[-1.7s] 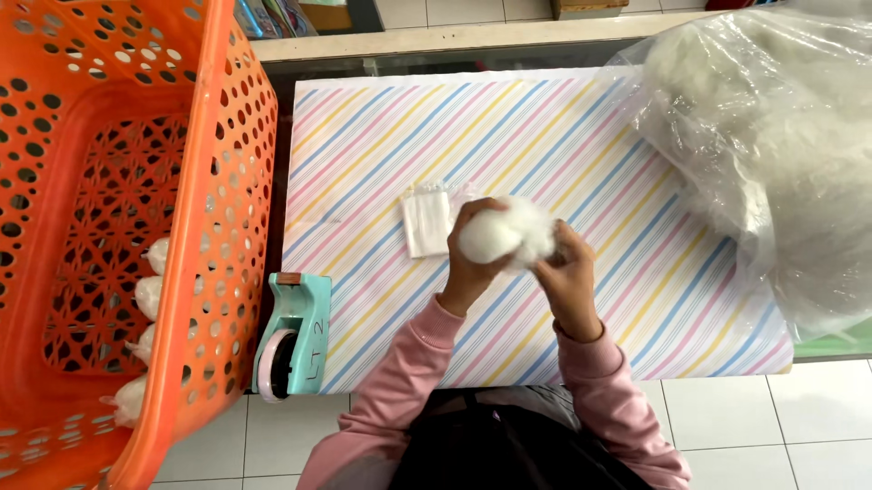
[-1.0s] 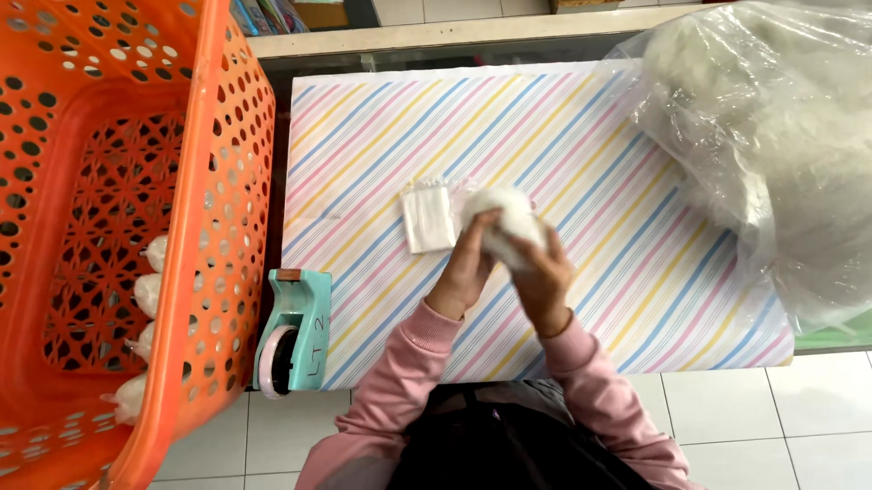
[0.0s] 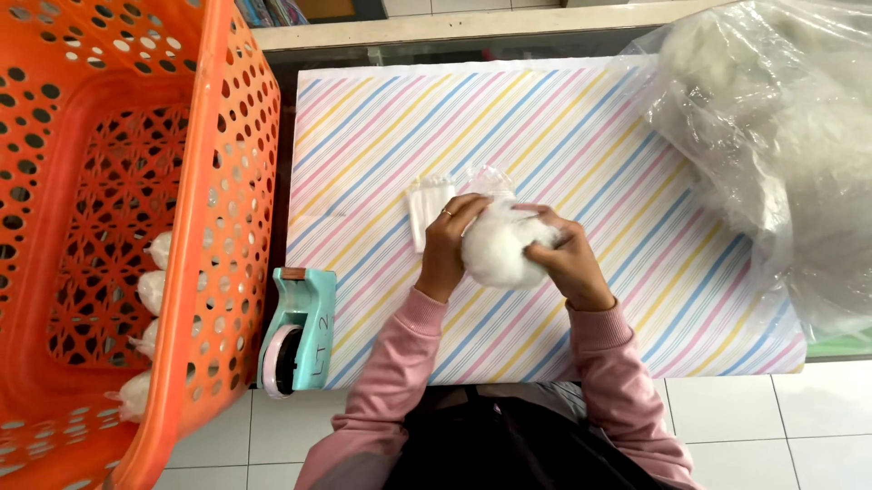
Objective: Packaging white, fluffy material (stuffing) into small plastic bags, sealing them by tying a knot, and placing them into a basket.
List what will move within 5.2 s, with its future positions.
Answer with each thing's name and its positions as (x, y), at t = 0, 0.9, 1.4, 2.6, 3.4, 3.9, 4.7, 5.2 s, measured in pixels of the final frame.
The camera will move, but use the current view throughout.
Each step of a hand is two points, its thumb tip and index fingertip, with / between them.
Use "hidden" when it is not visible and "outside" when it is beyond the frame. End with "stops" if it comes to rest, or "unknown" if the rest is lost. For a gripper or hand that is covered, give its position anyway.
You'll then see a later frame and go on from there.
large wad of white stuffing: (504, 249) (517, 245) (520, 241) (507, 225) (504, 206) (499, 203) (480, 219) (467, 208)
small clear plastic bag: (492, 197) (514, 224) (516, 224) (507, 221) (504, 213) (499, 210) (486, 223) (477, 211)
left hand: (485, 220)/(494, 206) (499, 243)/(487, 234) (493, 260)/(481, 240) (490, 235)/(477, 218) (486, 226)/(487, 233) (502, 240)/(501, 239) (445, 183)/(465, 184) (474, 199)/(454, 182)
right hand: (524, 249)/(521, 230) (517, 231)/(536, 243) (525, 229)/(547, 228) (511, 224)/(523, 207) (522, 234)/(525, 240) (515, 225)/(529, 227) (562, 215)/(574, 216) (513, 224)/(525, 209)

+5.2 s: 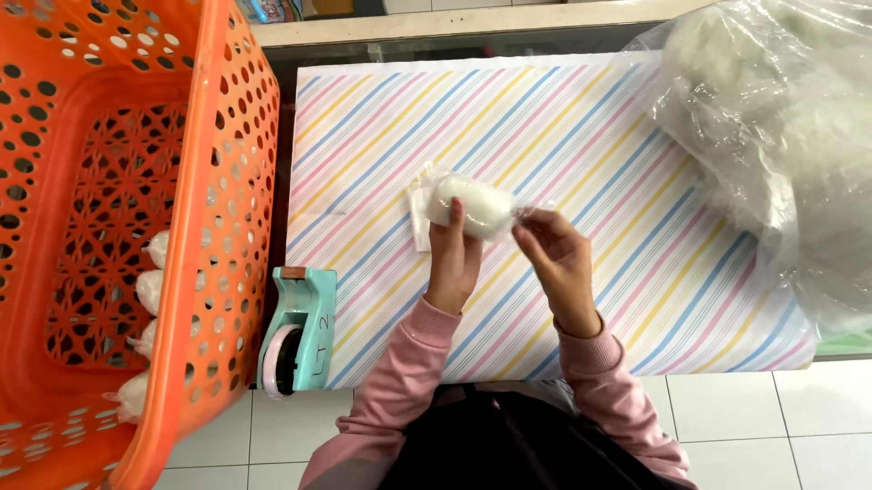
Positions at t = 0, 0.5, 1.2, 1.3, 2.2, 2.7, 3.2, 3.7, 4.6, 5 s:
large wad of white stuffing: (470, 207) (520, 274) (503, 276) (506, 275) (485, 242) (510, 231) (500, 251) stops
small clear plastic bag: (480, 210) (522, 266) (511, 269) (511, 271) (488, 228) (519, 220) (519, 241) stops
small wad of white stuffing: hidden hidden hidden hidden hidden hidden hidden hidden (692, 224) (666, 246)
left hand: (477, 198)/(456, 181) (525, 291)/(529, 232) (525, 305)/(528, 269) (524, 303)/(525, 268) (498, 221)/(476, 194) (547, 237)/(550, 216) (678, 214)/(674, 202) (708, 180)/(720, 184) (729, 200)/(732, 217) (712, 215)/(727, 214)
right hand: (517, 223)/(529, 208) (520, 230)/(534, 184) (532, 248)/(529, 255) (528, 234)/(527, 246) (507, 223)/(506, 215) (634, 194)/(641, 159) (719, 184)/(717, 178) (683, 223)/(685, 223) (701, 231)/(699, 223) (685, 241)/(706, 230)

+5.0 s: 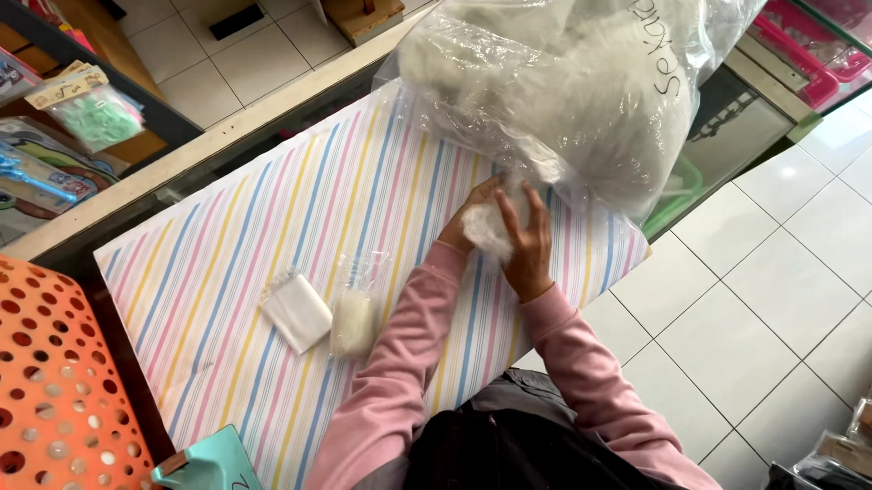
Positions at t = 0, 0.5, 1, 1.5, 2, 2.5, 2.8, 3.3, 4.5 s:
small clear plastic bag: (357, 310) (357, 310) (357, 310) (357, 310) (357, 310) (357, 310) (357, 310) (357, 310) (339, 253)
small wad of white stuffing: (488, 229) (497, 209) (428, 215) (361, 226) (352, 253) (374, 222) (428, 204) (419, 224) (381, 307)
left hand: (504, 186)/(514, 178) (498, 215)/(507, 187) (427, 215)/(424, 194) (370, 255)/(363, 231) (346, 261)/(334, 245) (363, 237)/(351, 221) (374, 226)/(363, 238) (376, 244)/(370, 242) (334, 261)/(337, 241)
right hand: (497, 218)/(502, 203) (501, 216)/(516, 187) (435, 234)/(445, 222) (374, 260)/(383, 214) (369, 258)/(363, 253) (403, 218)/(404, 208) (425, 214)/(424, 208) (431, 215)/(428, 210) (388, 299)/(372, 273)

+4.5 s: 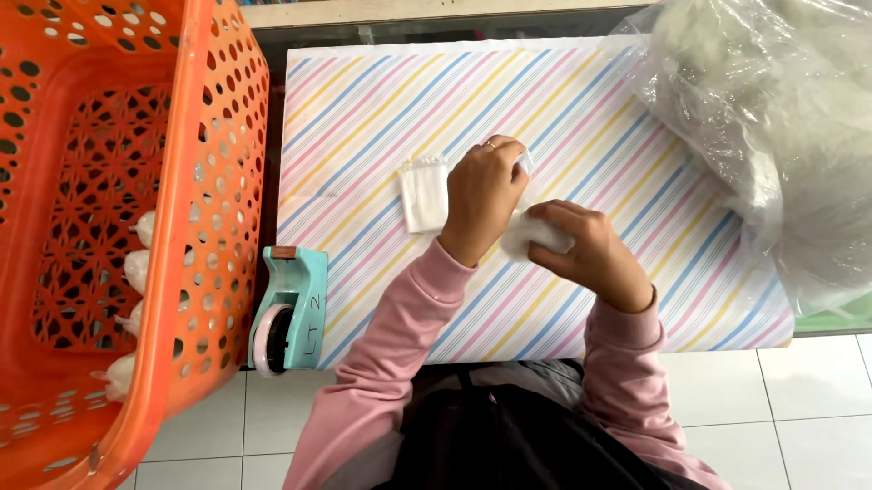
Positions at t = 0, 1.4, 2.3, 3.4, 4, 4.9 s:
small clear plastic bag: (522, 166) (532, 205) (531, 200) (521, 204) (504, 235) (513, 190)
small wad of white stuffing: (534, 235) (549, 209) (538, 184) (522, 200) (519, 191) (514, 179)
left hand: (514, 170)/(526, 154) (509, 200)/(546, 170) (527, 208)/(557, 169) (533, 233)/(522, 178) (526, 212)/(528, 194) (521, 212)/(517, 170)
right hand: (547, 232)/(545, 201) (555, 183)/(558, 172) (550, 196)/(545, 179) (505, 224)/(516, 195) (526, 219)/(516, 211) (517, 206)/(515, 203)

